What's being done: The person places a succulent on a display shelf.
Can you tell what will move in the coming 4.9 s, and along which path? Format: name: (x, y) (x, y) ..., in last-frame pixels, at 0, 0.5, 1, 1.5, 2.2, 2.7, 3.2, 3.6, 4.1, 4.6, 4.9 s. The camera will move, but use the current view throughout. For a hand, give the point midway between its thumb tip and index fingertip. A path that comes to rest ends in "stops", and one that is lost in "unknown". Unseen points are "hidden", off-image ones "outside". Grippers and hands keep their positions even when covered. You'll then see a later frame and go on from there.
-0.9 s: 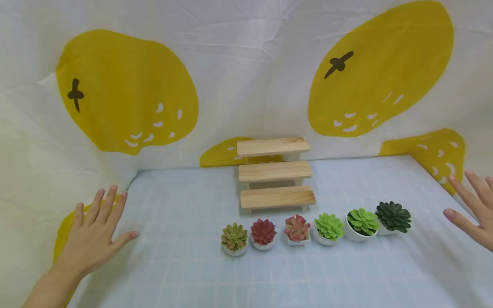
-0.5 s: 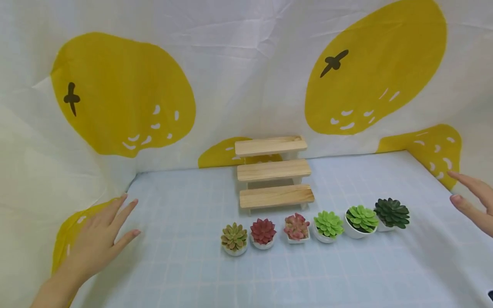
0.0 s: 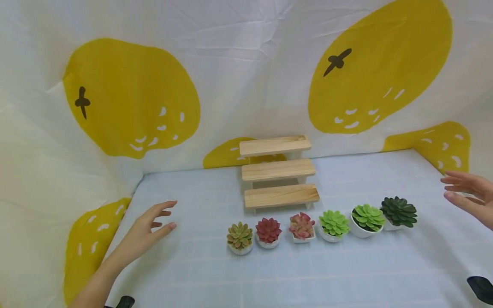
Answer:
dark green succulent in square white pot: (398, 214) (398, 214) (398, 214) (398, 214) (398, 214) (399, 214) (402, 211) (404, 206) (403, 193) (399, 181) (394, 172)
left hand: (173, 214) (210, 204) (233, 195) (242, 196) (246, 197) stops
right hand: (445, 181) (430, 193) (420, 204) (410, 206) (402, 216) (403, 219) (407, 217) (409, 214) (408, 199) (404, 186) (398, 177)

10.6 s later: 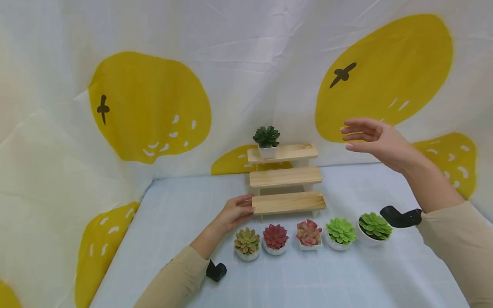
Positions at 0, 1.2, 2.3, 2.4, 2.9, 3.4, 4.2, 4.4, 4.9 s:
green succulent in tall round white pot: (374, 229) (374, 229) (374, 229) (374, 229) (374, 229) (372, 230) (374, 224) (374, 222) (372, 214)
right hand: (347, 136) (403, 194) (384, 225) (383, 226) (380, 228) (376, 230) (378, 223) (378, 221) (376, 212)

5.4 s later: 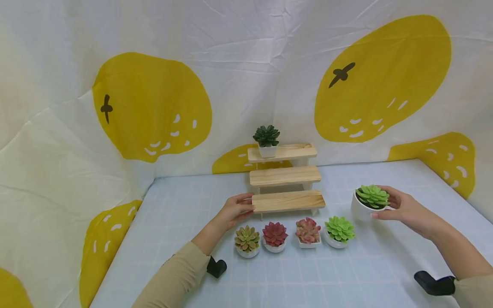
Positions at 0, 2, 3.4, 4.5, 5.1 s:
green succulent in tall round white pot: (370, 202) (348, 159) (310, 145) (298, 140) (297, 139)
right hand: (377, 200) (352, 157) (311, 143) (297, 138) (297, 139)

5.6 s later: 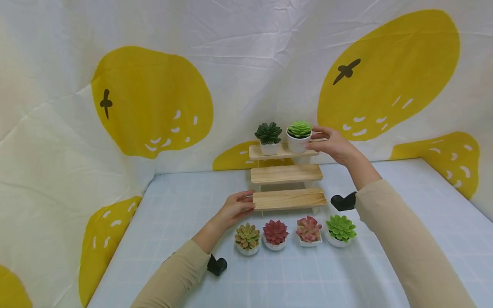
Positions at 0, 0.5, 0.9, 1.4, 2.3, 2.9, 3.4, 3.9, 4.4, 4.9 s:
light green succulent in shallow round pot: (340, 230) (340, 230) (340, 230) (340, 230) (340, 230) (340, 230) (341, 231) (339, 229) (339, 224) (337, 213)
right hand: (309, 136) (327, 145) (339, 159) (347, 174) (353, 217) (346, 227) (342, 233) (340, 232) (340, 227) (338, 215)

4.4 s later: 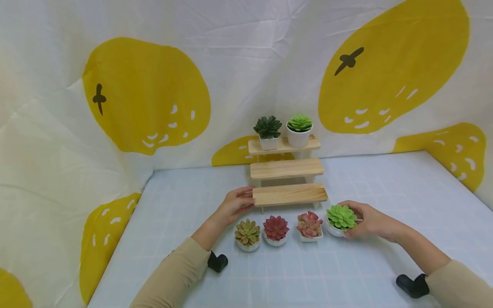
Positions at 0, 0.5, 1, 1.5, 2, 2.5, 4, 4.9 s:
light green succulent in shallow round pot: (340, 220) (339, 208) (335, 199) (326, 188) (313, 176) (292, 167) (275, 160) (274, 161)
right hand: (341, 222) (339, 211) (335, 200) (327, 190) (312, 177) (292, 169) (274, 163) (292, 166)

